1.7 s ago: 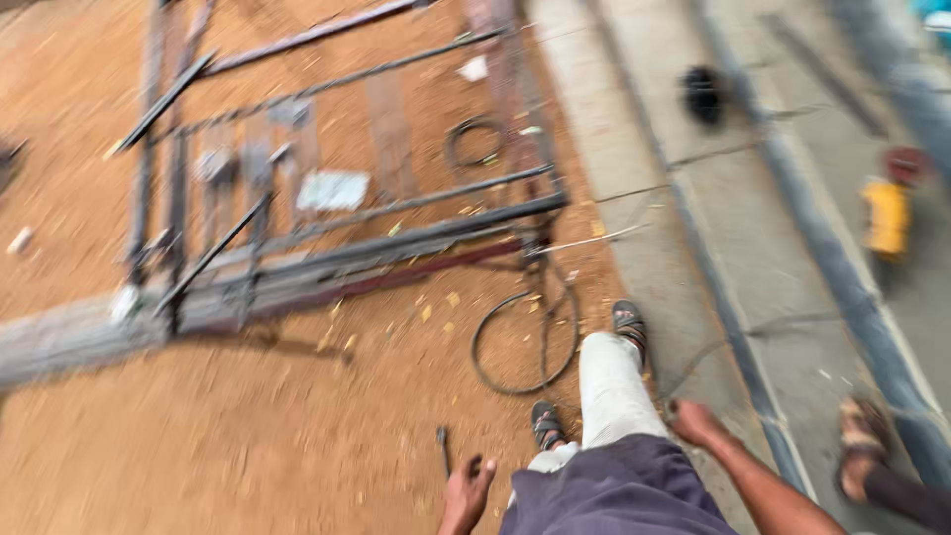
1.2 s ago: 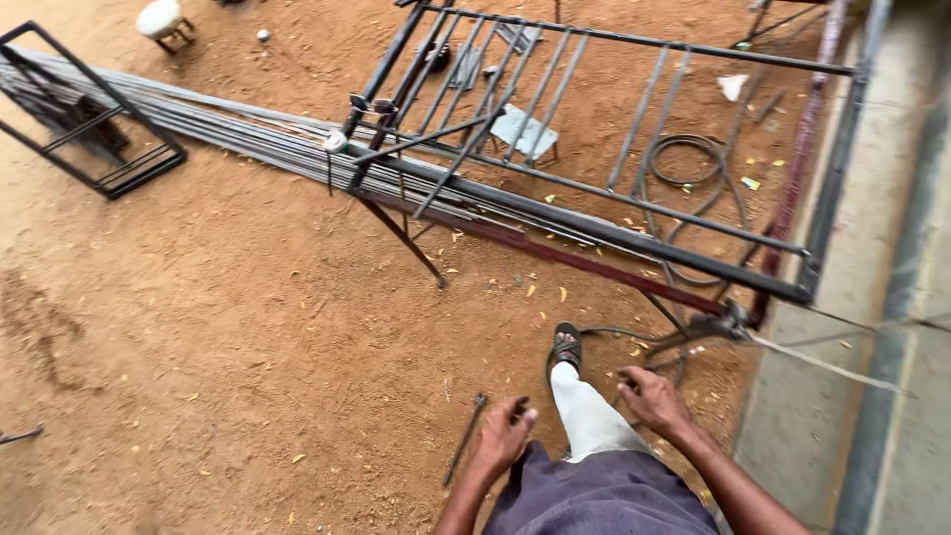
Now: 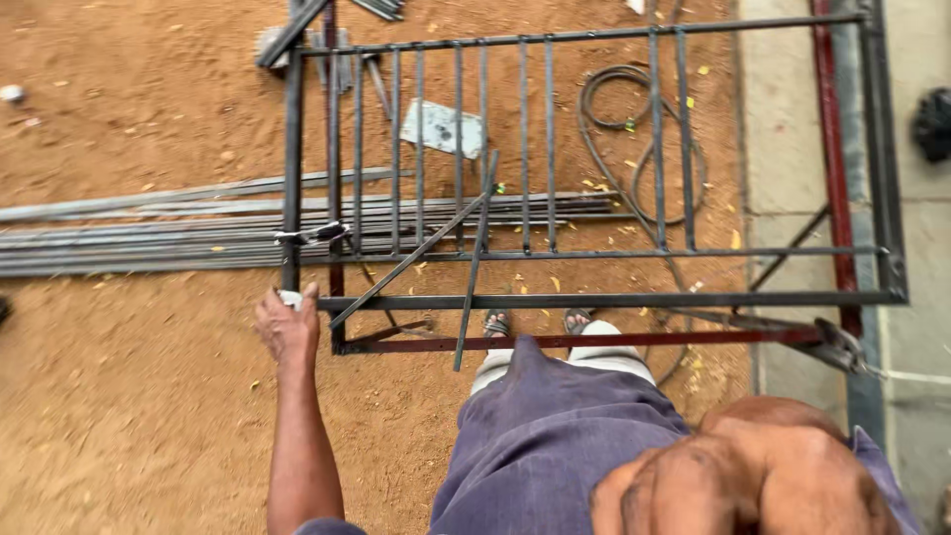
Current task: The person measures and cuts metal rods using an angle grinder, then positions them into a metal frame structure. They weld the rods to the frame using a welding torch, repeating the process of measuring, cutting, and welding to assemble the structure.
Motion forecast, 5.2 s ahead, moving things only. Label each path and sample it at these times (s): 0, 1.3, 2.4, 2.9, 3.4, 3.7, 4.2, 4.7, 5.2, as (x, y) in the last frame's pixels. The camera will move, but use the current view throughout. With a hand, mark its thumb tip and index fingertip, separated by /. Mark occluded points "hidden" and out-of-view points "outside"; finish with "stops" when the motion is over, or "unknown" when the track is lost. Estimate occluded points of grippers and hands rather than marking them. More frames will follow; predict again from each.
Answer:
white tape measure: (291, 299) (632, 354) (710, 374) (767, 405) outside (756, 378) (708, 372) (700, 360) (698, 354)
short square metal rod: (475, 260) (475, 260) (509, 286) (503, 291) (646, 214) (620, 208) (619, 193) (617, 180) (619, 174)
left hand: (318, 292)/(272, 291) (536, 269)/(536, 286) (476, 266)/(465, 271) (458, 280)/(452, 274) (579, 214)/(570, 221) (582, 203)/(575, 208) (584, 215)/(573, 219) (589, 216)/(577, 220) (591, 215)/(582, 217)
right hand: (816, 529)/outside (616, 362)/(618, 336) (658, 369)/(664, 358) (694, 391)/(708, 379) (893, 358)/(904, 350) (716, 375)/(734, 359) (668, 380)/(682, 363) (665, 374)/(677, 358) (662, 372)/(675, 357)

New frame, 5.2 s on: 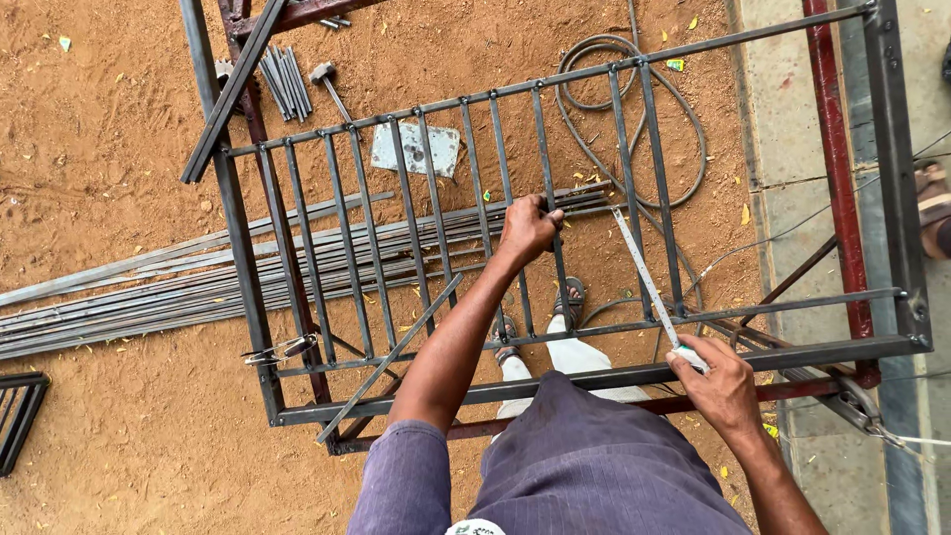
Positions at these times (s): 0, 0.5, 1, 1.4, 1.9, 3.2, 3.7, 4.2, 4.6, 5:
white tape measure: (689, 360) (686, 360) (684, 362) (686, 359) (685, 357) (692, 106) (679, 112) stops
left hand: (563, 212)/(556, 214) (562, 215)/(554, 218) (562, 217)/(553, 222) (564, 220)/(552, 222) (565, 221)/(552, 225) (574, 231)/(559, 231) stops
right hand: (671, 357)/(682, 337) (667, 356)/(678, 337) (666, 359)/(676, 338) (667, 356)/(678, 335) (668, 355)/(677, 335) (677, 118)/(676, 117) (670, 119)/(665, 122) stops

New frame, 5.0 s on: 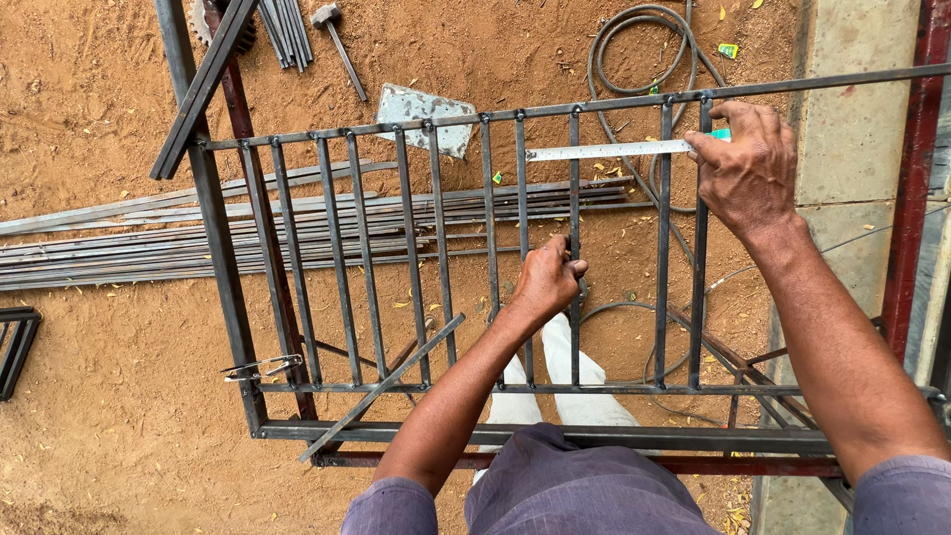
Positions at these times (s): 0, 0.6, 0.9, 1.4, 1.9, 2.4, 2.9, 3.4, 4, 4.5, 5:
white tape measure: (713, 141) (710, 140) (707, 132) (658, 141) (682, 138) stops
short square metal rod: (575, 247) (573, 247) (566, 247) (563, 247) (563, 250) (566, 252) (562, 245) (539, 262) (574, 247) (586, 235) (580, 244)
welding electrode holder: (839, 495) (839, 495) (839, 495) (839, 495) (839, 495) (839, 495) (839, 495) (839, 495) (869, 469) outside (785, 429)
left hand: (583, 263)/(572, 256) (582, 262)/(573, 254) (574, 260)/(565, 249) (569, 261)/(561, 255) (571, 262)/(563, 256) (571, 263)/(563, 252) (569, 258)/(561, 250) (548, 248)/(537, 244) (580, 248)/(572, 243) (596, 239)/(585, 235) (589, 249)/(576, 248)
right hand: (699, 149)/(692, 150) (695, 149)/(689, 149) (682, 146)/(678, 122) (644, 145)/(650, 123) (591, 134)/(607, 124) (562, 117)/(585, 118) (605, 173)/(625, 152) (728, 424)/(735, 427) (839, 429)/(842, 429) outside (660, 344)/(743, 276)

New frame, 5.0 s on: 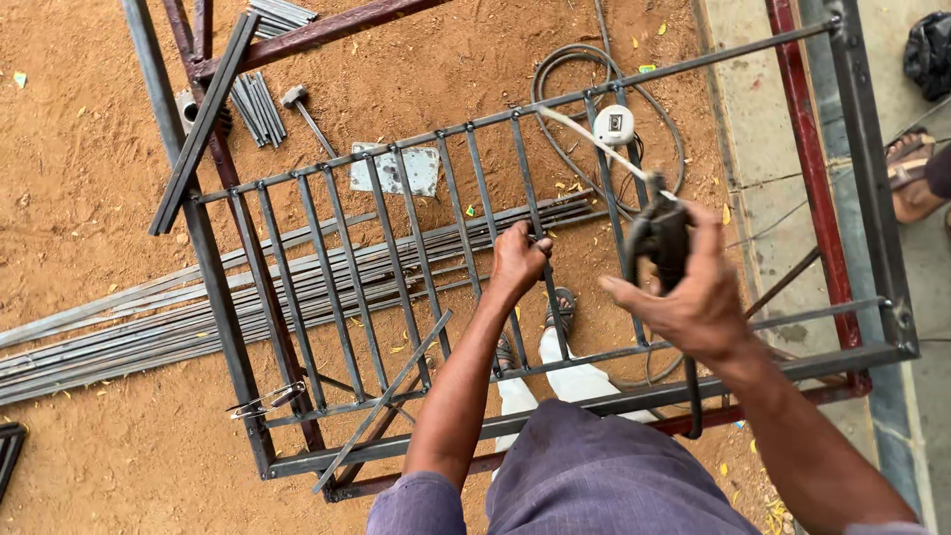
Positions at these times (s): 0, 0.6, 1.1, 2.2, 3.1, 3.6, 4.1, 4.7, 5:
welding electrode holder: (664, 242) (581, 201) (581, 201) (575, 205) (572, 206) (571, 207) (570, 209) stops
right hand: (609, 284)/(664, 213) (546, 248)/(602, 163) (552, 248)/(601, 166) (552, 249)/(591, 171) (550, 251)/(586, 174) (548, 252)/(584, 174) (548, 253)/(584, 176) stops

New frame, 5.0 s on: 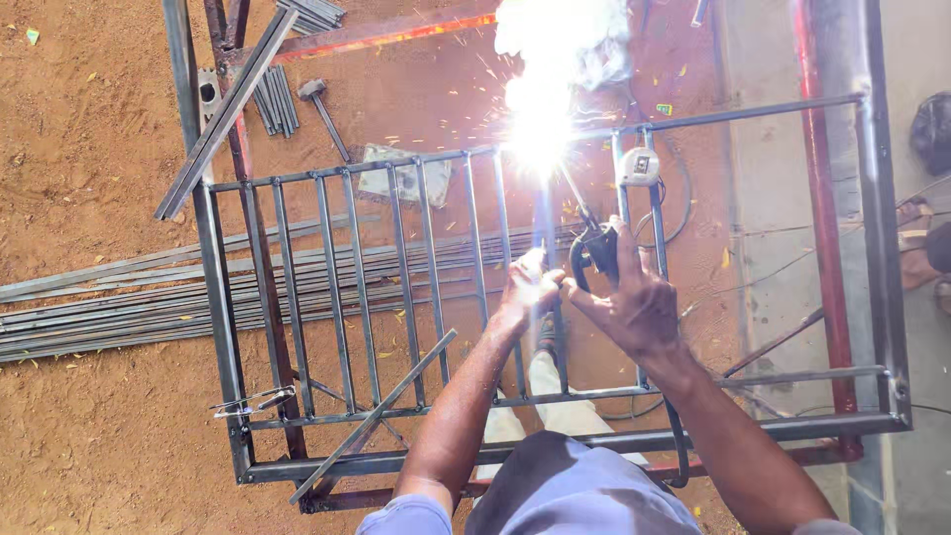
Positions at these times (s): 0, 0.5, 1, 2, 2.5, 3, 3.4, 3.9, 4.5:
short square metal rod: (554, 272) (554, 268) (552, 266) (553, 264) (549, 257) (584, 242) (578, 247) (574, 241) (557, 247)
welding electrode holder: (599, 250) (600, 248) (595, 248) (626, 256) (819, 362) (879, 488) (848, 476) (827, 456) hidden
left hand: (559, 274)/(548, 267) (559, 271)/(548, 263) (560, 269)/(549, 263) (560, 268)/(547, 263) (558, 261)/(545, 256) (593, 247)/(578, 248) (589, 256)/(576, 254) (583, 250)/(568, 248) (563, 250)/(535, 230)
right hand: (568, 289)/(624, 216) (571, 285)/(624, 217) (568, 288)/(617, 217) (587, 287)/(651, 221) (762, 365)/(845, 346) (828, 463)/(906, 488) (810, 435)/(863, 467) (789, 419)/(824, 449) (639, 215)/(671, 160)

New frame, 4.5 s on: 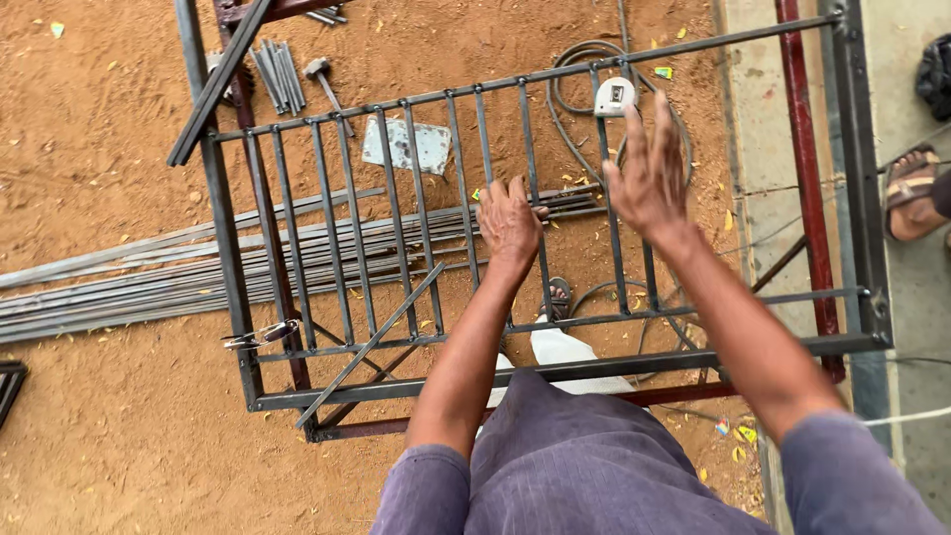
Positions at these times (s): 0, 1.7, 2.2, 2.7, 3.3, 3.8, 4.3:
white tape measure: (614, 98) hidden (758, 376) (698, 278) (687, 267) (686, 266) (682, 291)
short square metal rod: (536, 204) (563, 186) (559, 187) (570, 186) stops
left hand: (542, 207)/(516, 187) (565, 159)/(553, 160) (555, 172)/(545, 177) (562, 166)/(552, 176) (567, 166)/(556, 176) stops
right hand: (612, 166)/(638, 107) outside (725, 407)/(712, 384) (676, 286)/(681, 281) (668, 274)/(669, 268) (665, 275)/(669, 269) (661, 293)/(663, 265)

